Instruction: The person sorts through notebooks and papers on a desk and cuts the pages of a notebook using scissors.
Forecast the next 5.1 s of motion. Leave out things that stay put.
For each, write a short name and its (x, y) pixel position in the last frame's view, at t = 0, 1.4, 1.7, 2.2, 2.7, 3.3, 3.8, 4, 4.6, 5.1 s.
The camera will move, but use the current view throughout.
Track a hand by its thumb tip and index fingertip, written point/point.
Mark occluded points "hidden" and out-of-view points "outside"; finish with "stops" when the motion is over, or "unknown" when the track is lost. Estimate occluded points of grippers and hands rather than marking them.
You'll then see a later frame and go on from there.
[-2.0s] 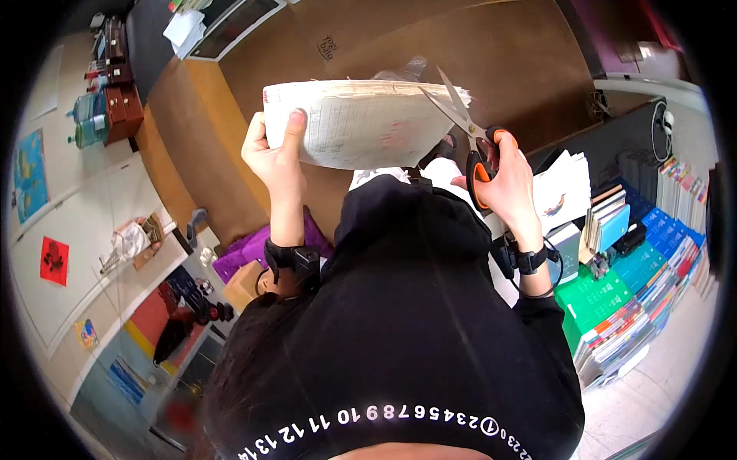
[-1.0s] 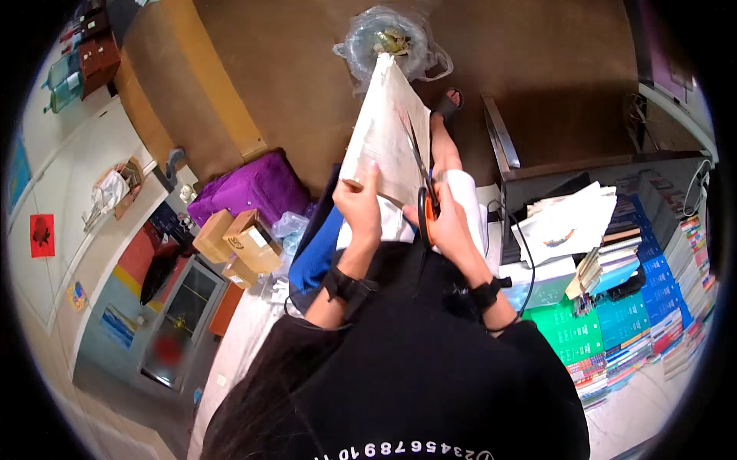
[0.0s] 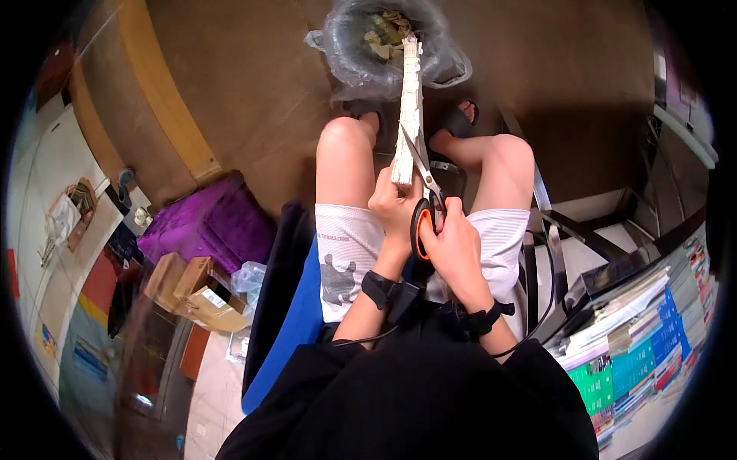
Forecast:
worn coverless notebook: (409, 112) (428, 144) (532, 202) (619, 339) (611, 313) (616, 319) (616, 319) (616, 319) hidden hidden
orange and black scissors: (425, 186) (529, 263) (618, 368) (584, 420) hidden hidden hidden hidden hidden hidden
left hand: (414, 172)/(406, 171) (435, 174)/(422, 184) (521, 289)/(514, 277) (569, 399)/(585, 420) (543, 368)/(563, 374) (339, 249)/(341, 240) (330, 402)/(334, 393) (337, 420)/(343, 414) (390, 426)/(403, 419) (382, 442)/(400, 436)
right hand: (419, 219)/(444, 213) (507, 275)/(521, 258) (604, 356)/(608, 349) (596, 385)/(605, 376) (534, 433)/(549, 429) (474, 249)/(480, 230) (564, 405)/(578, 385) (568, 413)/(584, 391) unknown

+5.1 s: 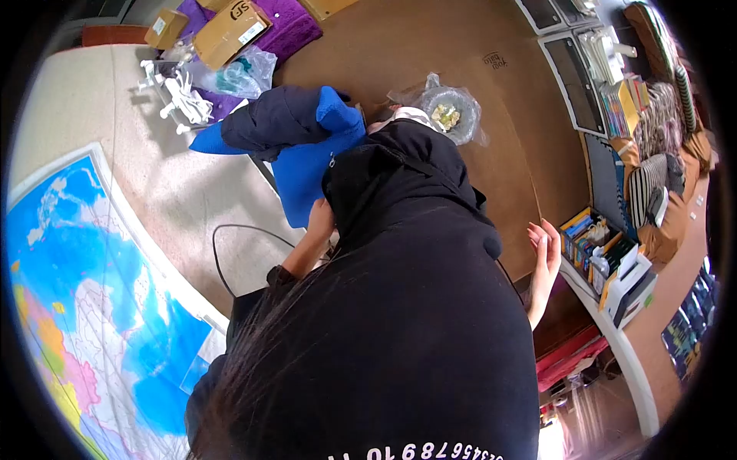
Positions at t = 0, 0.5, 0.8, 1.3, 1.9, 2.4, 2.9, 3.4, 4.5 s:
black electronic box with cables: hidden hidden hidden (410, 148) (406, 139) (412, 143) (408, 138) (404, 162) (398, 130)
left hand: (326, 193)/(338, 201) (330, 175)/(342, 192) (340, 151)/(332, 176) (419, 129)/(415, 127) (401, 118)/(415, 130) (406, 115)/(415, 130) (396, 144)/(394, 131) (389, 141)/(411, 146) (334, 117)/(382, 165)
right hand: (543, 234)/(543, 220) (412, 167)/(414, 150) (442, 179)/(446, 169) (503, 228)/(507, 223) (475, 174)/(475, 138) (467, 186)/(477, 176) (468, 171)/(478, 168) (479, 147)/(483, 117) (418, 143)/(414, 102)

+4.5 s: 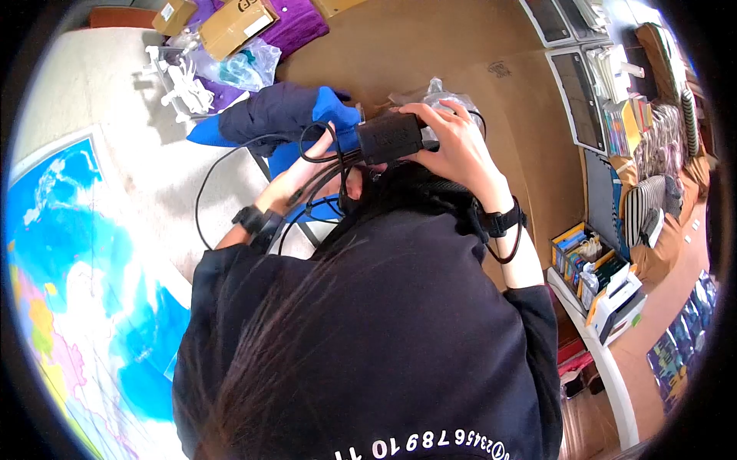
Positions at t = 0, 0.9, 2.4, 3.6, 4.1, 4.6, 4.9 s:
black electronic box with cables: (389, 138) (402, 83) (471, 103) (435, 130) (435, 148) (405, 166) (401, 170)
left hand: (327, 121)/(372, 171) (333, 82)/(366, 120) (430, 162)/(441, 135) (396, 166)/(388, 151) (393, 152)/(388, 142) (397, 141)/(383, 137) (398, 143)/(385, 136)
right hand: (408, 152)/(407, 111) (406, 111)/(427, 78) (475, 124)/(495, 89) (445, 158)/(457, 120) (441, 178)/(450, 140) (435, 191)/(423, 150) (428, 200)/(437, 140)

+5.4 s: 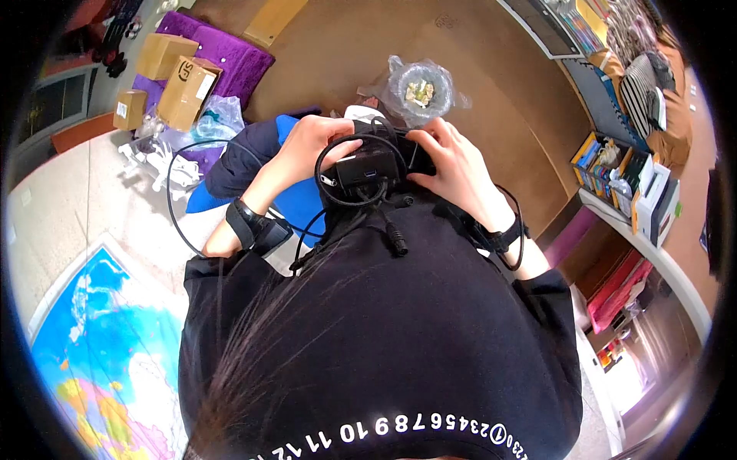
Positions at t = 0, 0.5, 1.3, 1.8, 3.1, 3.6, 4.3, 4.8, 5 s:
black electronic box with cables: (368, 169) (369, 174) (375, 169) (385, 152) (402, 139) (397, 126) hidden hidden hidden
left hand: (358, 145)/(338, 142) (358, 150)/(349, 147) (369, 147)/(354, 142) (371, 146)/(354, 143) (355, 164)/(345, 183) (361, 131)/(358, 142) (383, 102)/(371, 114) (403, 102)/(409, 109) (387, 99)/(396, 105)
right hand: (416, 174)/(417, 139) (452, 189)/(457, 159) (402, 195)/(408, 138) (409, 175)/(416, 120) (452, 173)/(464, 168) (452, 140)/(460, 136) (467, 140)/(464, 156) (474, 119)/(480, 136) (447, 93)/(451, 112)

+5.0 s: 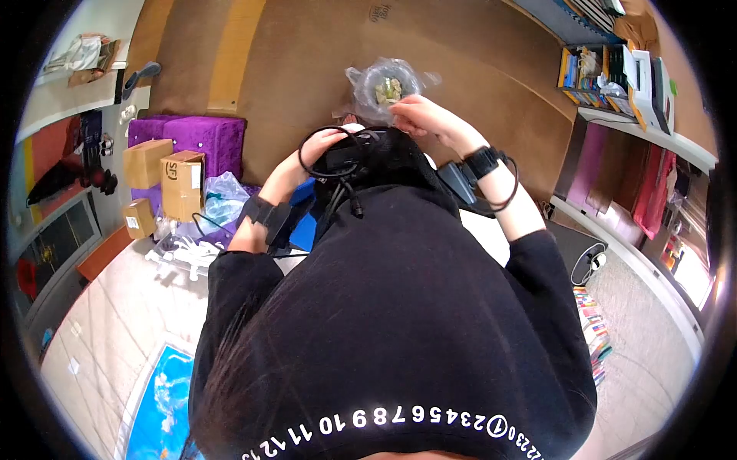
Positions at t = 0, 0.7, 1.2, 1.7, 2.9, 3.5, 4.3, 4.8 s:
left hand: (343, 135)/(356, 135) (329, 135)/(340, 142) (384, 136)/(396, 146) (310, 148)/(327, 151) (407, 151)/(411, 152) (205, 195)/(208, 188) (178, 194)/(181, 185) (257, 180)/(260, 172)
right hand: (389, 107)/(400, 124) (386, 121)/(391, 129) (460, 210)/(460, 213) (462, 239)/(462, 231) (461, 264)/(465, 255) (470, 265)/(472, 245) (452, 267)/(454, 262) (471, 247)/(467, 251)

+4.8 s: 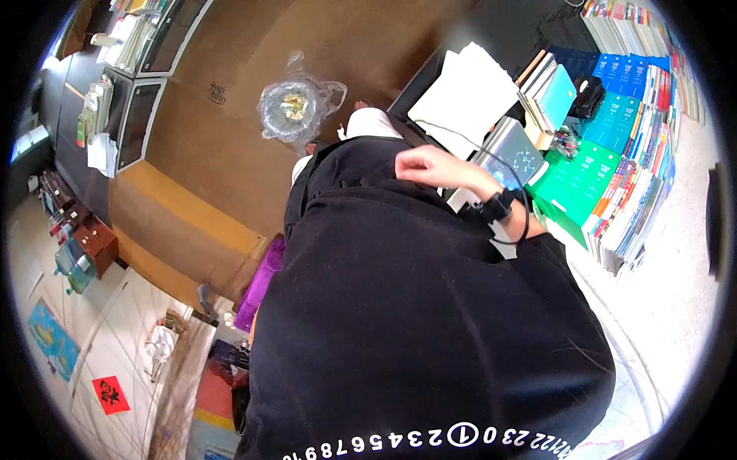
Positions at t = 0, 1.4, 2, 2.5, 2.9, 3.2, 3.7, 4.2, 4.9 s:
worn coverless notebook: (463, 101) (472, 100) (469, 92) (446, 63) (375, 69) (331, 110) (323, 133) (356, 151) (390, 192)
left hand: (285, 293)/(284, 285) (437, 102)/(429, 92) (442, 90)/(429, 97) (420, 57)/(430, 72) (347, 91)/(353, 94) (319, 138)/(327, 138) (322, 148)/(333, 144) (342, 153)/(349, 146) (363, 175)/(356, 160)
right hand: (399, 177)/(405, 180) (482, 136)/(487, 136) (487, 112)/(493, 124) (464, 76)/(465, 76) (401, 67)/(408, 69) (348, 109)/(353, 104) (324, 142)/(329, 138) (370, 169)/(371, 159) (392, 195)/(401, 191)

